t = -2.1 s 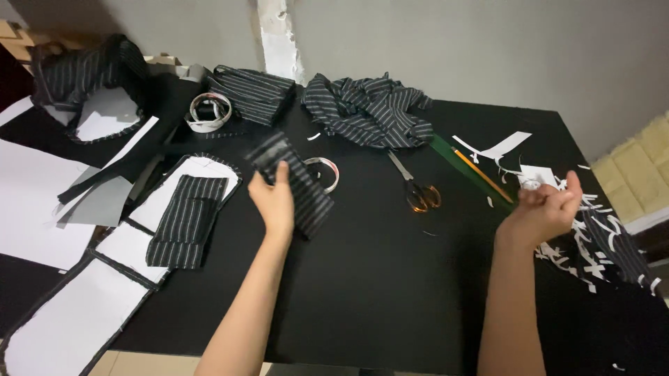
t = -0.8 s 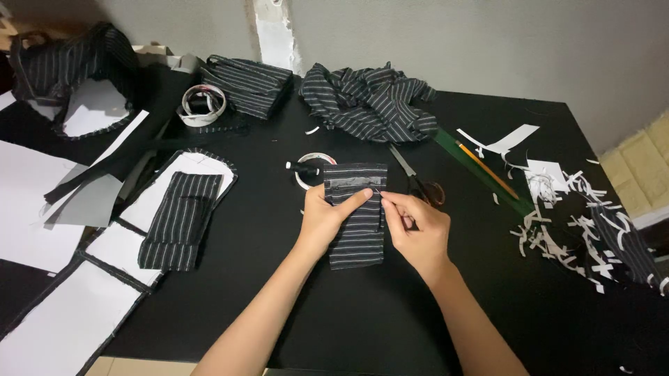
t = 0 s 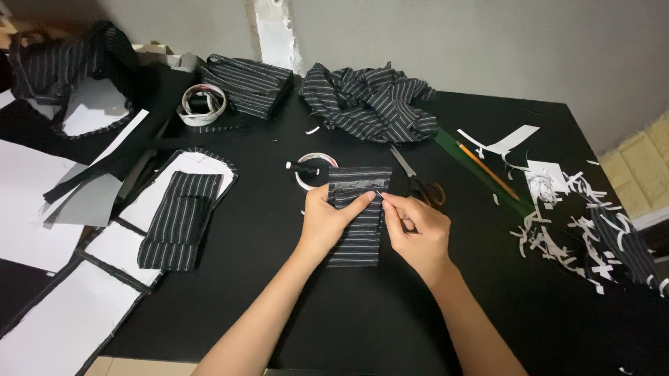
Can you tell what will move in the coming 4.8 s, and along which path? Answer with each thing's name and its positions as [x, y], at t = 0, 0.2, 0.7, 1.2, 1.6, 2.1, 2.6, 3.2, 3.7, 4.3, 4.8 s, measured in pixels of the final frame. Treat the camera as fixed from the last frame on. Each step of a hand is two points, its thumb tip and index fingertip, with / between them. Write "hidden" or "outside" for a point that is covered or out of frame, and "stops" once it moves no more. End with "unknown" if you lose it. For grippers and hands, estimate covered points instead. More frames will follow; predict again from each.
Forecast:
pinstriped fabric panel with white backing: [356, 217] [361, 216] [374, 203] [363, 220] [365, 220] [379, 208] [374, 200] [378, 207] [372, 198] [359, 199] [370, 231]
left hand: [375, 196]/[369, 188] [376, 196]/[372, 192] [376, 202]/[381, 197] [377, 194]/[370, 194] [377, 195]/[370, 193] [370, 208]/[384, 205] [371, 203]/[382, 195] [371, 207]/[380, 201] [371, 202]/[376, 194] [377, 195]/[369, 188] [387, 204]/[381, 196]
right hand: [388, 202]/[384, 199] [388, 201]/[382, 196] [386, 201]/[375, 200] [386, 201]/[380, 199] [388, 201]/[380, 198] [395, 208]/[383, 203] [390, 200]/[380, 203] [400, 203]/[386, 208] [389, 200]/[387, 201] [413, 182]/[394, 180] [397, 193]/[395, 190]

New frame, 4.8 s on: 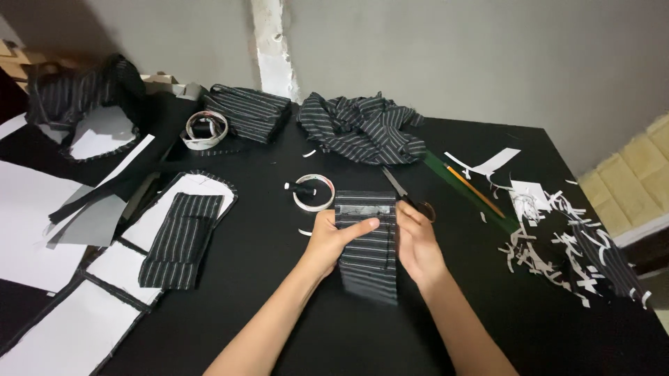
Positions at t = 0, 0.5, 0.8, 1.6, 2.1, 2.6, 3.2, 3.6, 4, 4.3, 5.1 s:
pinstriped fabric panel with white backing: [367, 245] [318, 216] [326, 217] [355, 243] [354, 251] [354, 253] [353, 255] [354, 248] [349, 252] [349, 256] [363, 252]
left hand: [382, 219]/[377, 212] [325, 192]/[323, 188] [325, 187]/[322, 188] [370, 207]/[363, 210] [370, 213]/[363, 215] [368, 213]/[363, 218] [366, 214]/[361, 217] [365, 208]/[360, 210] [361, 210]/[356, 213] [363, 215]/[358, 218] [369, 213]/[365, 216]
right hand: [392, 210]/[390, 207] [543, 222]/[545, 230] [554, 212]/[553, 217] [381, 214]/[380, 214] [383, 215]/[384, 219] [380, 218]/[378, 221] [377, 224]/[374, 223] [381, 217]/[379, 215] [373, 221]/[372, 222] [374, 220]/[373, 224] [384, 215]/[380, 212]

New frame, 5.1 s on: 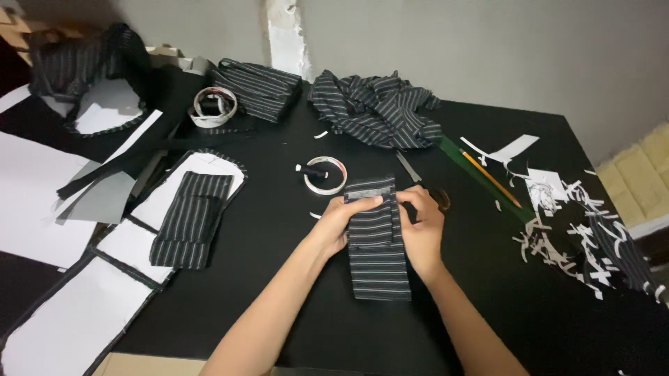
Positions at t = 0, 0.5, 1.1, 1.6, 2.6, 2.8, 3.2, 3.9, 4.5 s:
pinstriped fabric panel with white backing: [376, 238] [367, 239] [360, 241] [360, 248] [367, 238] [370, 241] [380, 245] [371, 247] [371, 246]
right hand: [398, 201]/[394, 198] [393, 200]/[392, 200] [389, 211]/[382, 209] [391, 207]/[390, 212] [389, 210]/[384, 202] [395, 205]/[392, 204] [399, 202]/[395, 205] [384, 204]/[381, 205] [378, 206]/[378, 206]

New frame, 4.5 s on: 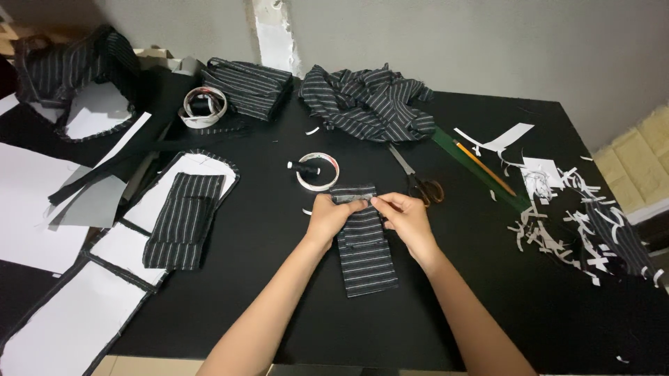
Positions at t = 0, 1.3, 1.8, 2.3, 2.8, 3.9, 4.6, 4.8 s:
pinstriped fabric panel with white backing: [365, 241] [370, 245] [369, 235] [363, 235] [332, 205] [366, 220] [374, 208] [378, 208]
left hand: [373, 202]/[364, 198] [370, 205]/[357, 205] [378, 193]/[370, 190] [371, 193]/[362, 189] [318, 168]/[311, 170] [377, 192]/[369, 186] [373, 203]/[378, 201] [374, 205]/[379, 204]
right hand: [370, 201]/[370, 201] [373, 206]/[374, 200] [376, 195]/[375, 192] [408, 192]/[407, 193] [599, 209]/[597, 211] [383, 198]/[380, 193] [391, 200]/[384, 201] [393, 207]/[382, 200]

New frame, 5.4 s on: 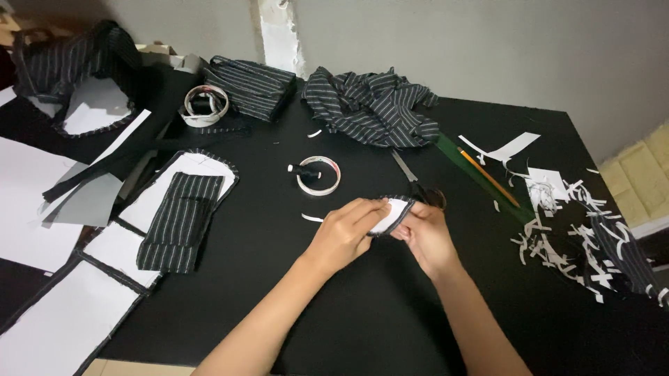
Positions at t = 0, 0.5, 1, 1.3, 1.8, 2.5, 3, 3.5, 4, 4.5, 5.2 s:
pinstriped fabric panel with white backing: [389, 216] [372, 201] [381, 208] [383, 209] [377, 203] [348, 201] [369, 236] stops
scissors with amber handles: [415, 183] [415, 183] [415, 183] [415, 183] [415, 183] [415, 183] [405, 189] [379, 194] stops
left hand: [373, 222]/[383, 218] [363, 201]/[375, 200] [365, 212]/[379, 212] [366, 214]/[382, 212] [366, 208]/[381, 197] [343, 181]/[337, 181] [369, 198]/[362, 196] [363, 198]/[360, 200] [362, 200]/[360, 203] [364, 201]/[362, 206] [364, 204]/[363, 208]
right hand: [394, 216]/[390, 213] [386, 206]/[384, 211] [397, 211]/[392, 218] [399, 213]/[392, 215] [395, 199]/[382, 205] [413, 191]/[434, 177] [396, 197]/[399, 191] [381, 206]/[380, 176] [381, 205]/[385, 177] stops

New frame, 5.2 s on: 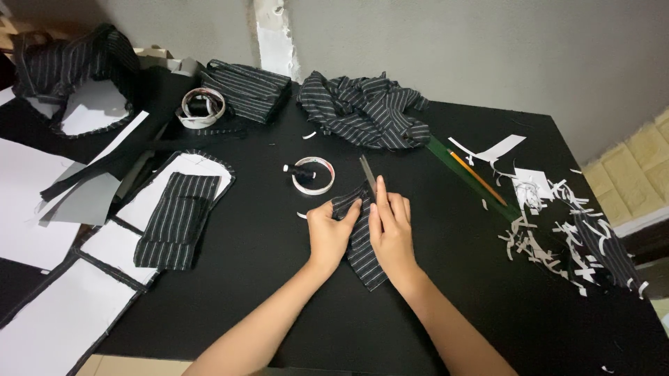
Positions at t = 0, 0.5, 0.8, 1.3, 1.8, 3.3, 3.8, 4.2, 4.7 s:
pinstriped fabric panel with white backing: [361, 236] [362, 219] [368, 222] [364, 203] [366, 207] [372, 231] [376, 236] [382, 245] [350, 210]
scissors with amber handles: [375, 192] [399, 189] [401, 198] [404, 190] stops
left hand: [358, 203]/[357, 207] [357, 194]/[354, 193] [361, 194]/[361, 189] [360, 199]/[367, 192] [361, 202]/[374, 197] [374, 204]/[375, 200] [381, 203]/[376, 197] [383, 209]/[380, 202] [353, 193]/[351, 190]
right hand: [374, 206]/[378, 179] [396, 199]/[398, 179] [397, 201]/[403, 192] [374, 205]/[368, 203] [380, 205]/[369, 213] [381, 203]/[381, 209] [389, 204]/[378, 198] [390, 202]/[387, 197] [528, 193]/[527, 199]

